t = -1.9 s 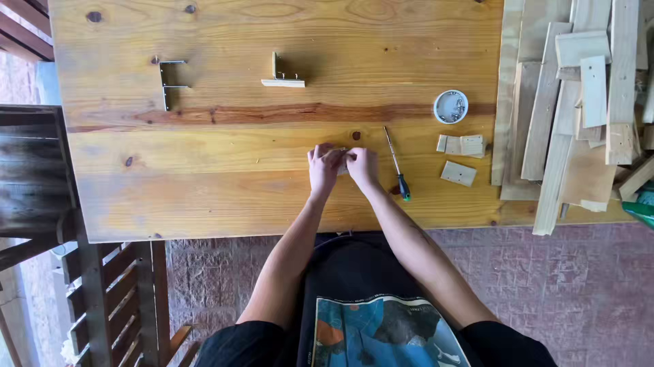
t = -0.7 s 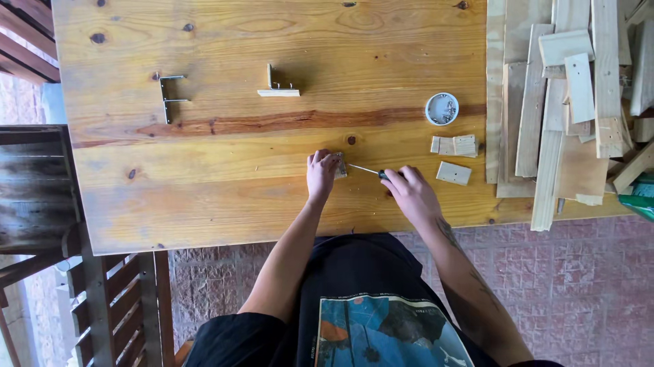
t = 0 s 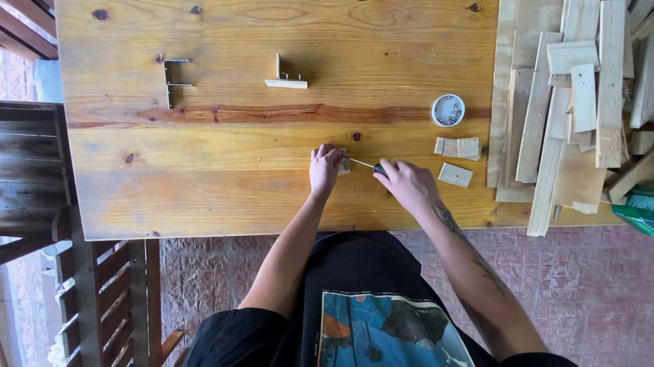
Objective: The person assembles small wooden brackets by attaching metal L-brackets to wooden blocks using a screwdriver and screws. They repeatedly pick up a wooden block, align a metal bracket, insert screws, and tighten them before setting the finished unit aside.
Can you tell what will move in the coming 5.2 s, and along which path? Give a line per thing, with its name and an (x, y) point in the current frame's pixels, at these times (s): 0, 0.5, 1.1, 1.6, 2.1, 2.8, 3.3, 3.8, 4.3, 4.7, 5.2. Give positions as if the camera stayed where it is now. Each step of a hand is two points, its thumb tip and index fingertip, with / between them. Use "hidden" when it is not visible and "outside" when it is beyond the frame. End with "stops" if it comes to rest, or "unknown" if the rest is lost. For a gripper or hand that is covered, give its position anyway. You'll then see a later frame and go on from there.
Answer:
screwdriver with black and green handle: (373, 167) (355, 158) (355, 157) (354, 157) (353, 157) (354, 156) (354, 154) (356, 155) (354, 157) (351, 157) (364, 162)
right hand: (378, 174)/(383, 164) (361, 160)/(361, 163) (356, 159)/(353, 152) (352, 162)/(364, 157) (355, 170)/(363, 161) (355, 163)/(360, 151) (361, 160)/(366, 154) (362, 162)/(369, 155) (357, 166)/(366, 159) (356, 165)/(363, 163) (351, 164)/(360, 155)

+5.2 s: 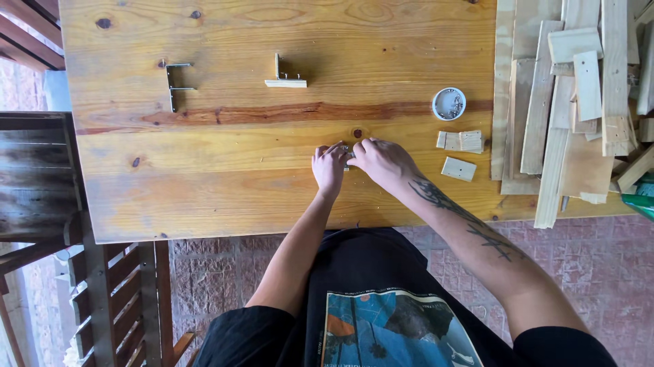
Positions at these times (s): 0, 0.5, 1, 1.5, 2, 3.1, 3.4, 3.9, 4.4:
screwdriver with black and green handle: (366, 158) (379, 163) (390, 167) (405, 168) stops
small wooden block with metal L-bracket: (345, 160) (346, 161) (340, 158) (316, 165) (308, 165) (308, 165) (308, 165) (312, 165) (315, 165)
flat rectangular wooden block with holes: (458, 169) (458, 169) (458, 169) (458, 169) (462, 171) (373, 153) (354, 143) (347, 143) (352, 140)
left hand: (349, 155)/(345, 153) (347, 155)/(345, 153) (343, 156)/(343, 153) (318, 165)/(326, 161) (403, 191)/(410, 188) (358, 166)/(367, 147) (340, 149)/(351, 129) (347, 159)/(340, 122) (323, 177)/(307, 158)
right hand: (352, 160)/(362, 151) (361, 157)/(359, 154) (402, 173)/(405, 171) (410, 183)/(418, 180) (442, 182)/(453, 179) (381, 163)/(378, 145) (361, 152)/(358, 138) (353, 150)/(354, 137) (327, 161)/(332, 163)

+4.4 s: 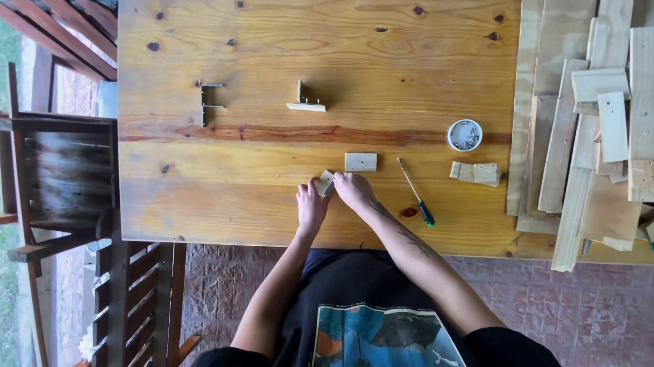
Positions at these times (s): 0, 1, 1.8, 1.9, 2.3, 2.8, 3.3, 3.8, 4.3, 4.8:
small wooden block with metal L-bracket: (325, 183) (348, 164) stops
left hand: (330, 196)/(316, 176) (347, 168)/(344, 157) (345, 177)/(337, 160) (345, 176)/(336, 159) (344, 177)/(336, 161) (345, 175)/(338, 160) (344, 174)/(338, 162) (340, 175)/(337, 165) (359, 199)/(356, 181) (354, 192)/(359, 172)
right hand: (334, 180)/(339, 183) (367, 170)/(365, 167) (358, 171)/(358, 168) (360, 173)/(359, 169) (360, 173)/(358, 170) (361, 173)/(360, 169) (362, 173)/(361, 170) (361, 174)/(361, 170) (362, 171)/(361, 167) (363, 171)/(364, 171)

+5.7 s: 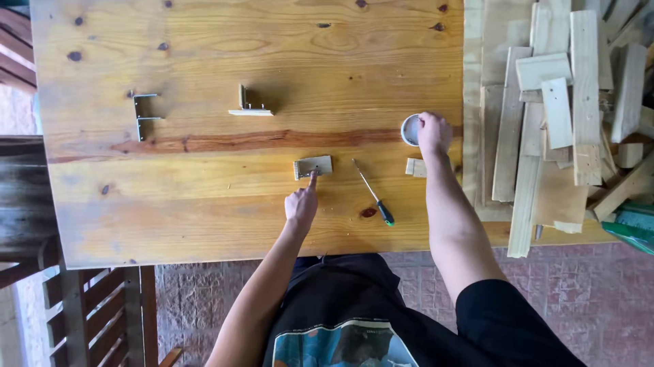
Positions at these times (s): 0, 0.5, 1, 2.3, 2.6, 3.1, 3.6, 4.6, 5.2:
small metal screw: hidden hidden (332, 172) (317, 172) stops
left hand: (309, 194)/(314, 173) (309, 193)/(315, 172) (310, 194)/(315, 173) (310, 194)/(316, 175) (308, 195)/(313, 174) (310, 195)/(315, 173) (315, 190)/(319, 175) (319, 173)/(318, 184) (319, 171)/(321, 183)
right hand: (422, 120)/(418, 117) (419, 121)/(420, 120) (336, 167)/(334, 162) (320, 172)/(318, 171) (322, 171)/(323, 170) (322, 174)/(322, 173) (321, 173)/(321, 174) (336, 174)/(341, 175) (372, 196)/(375, 188)

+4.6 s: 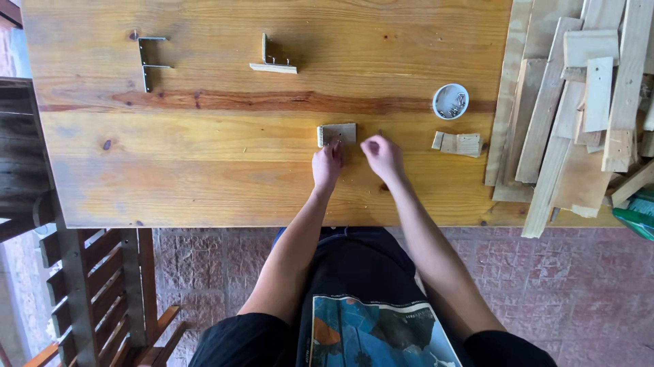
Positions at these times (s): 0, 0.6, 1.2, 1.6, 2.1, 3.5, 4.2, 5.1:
screwdriver with black and green handle: hidden (394, 160) (378, 149) (377, 147) (366, 143) (352, 137) (356, 138) (354, 144)
left hand: (341, 140)/(339, 153) (342, 138)/(342, 151) (340, 139)/(342, 140) (340, 140)/(342, 138) (340, 141)/(342, 137) (340, 139)/(342, 140) (340, 139)/(340, 144) (342, 138)/(337, 151)
right hand: (361, 143)/(365, 144) (401, 168)/(405, 160) (384, 155)/(382, 146) (389, 152)/(383, 147) (375, 145)/(371, 146) (360, 147)/(354, 138) (362, 154)/(357, 143) (357, 157)/(356, 142)

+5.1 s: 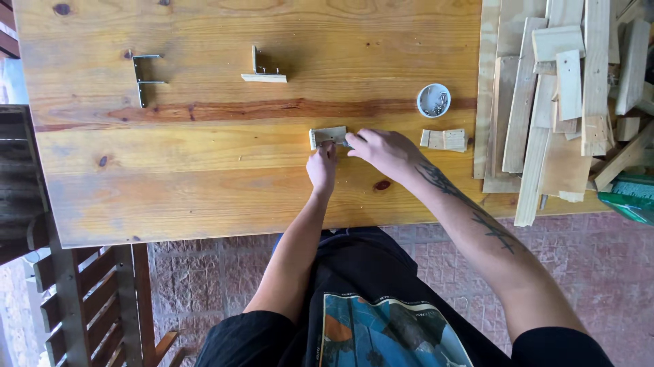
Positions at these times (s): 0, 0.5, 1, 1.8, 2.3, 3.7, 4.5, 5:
screwdriver with black and green handle: (348, 144) (346, 141) (343, 142) (347, 141) (349, 140) hidden (373, 151) (390, 173)
left hand: (337, 143)/(332, 156) (337, 143)/(334, 156) (335, 144)/(331, 156) (336, 142)/(334, 147) (338, 144)/(335, 148) (337, 144)/(330, 141) (338, 143)/(333, 134) (333, 161)/(333, 148)
right hand: (352, 155)/(351, 141) (355, 151)/(350, 142) (359, 148)/(349, 143) (355, 150)/(351, 141) (359, 154)/(355, 142) (358, 142)/(359, 142) (378, 157)/(384, 158) (393, 185)/(402, 185)

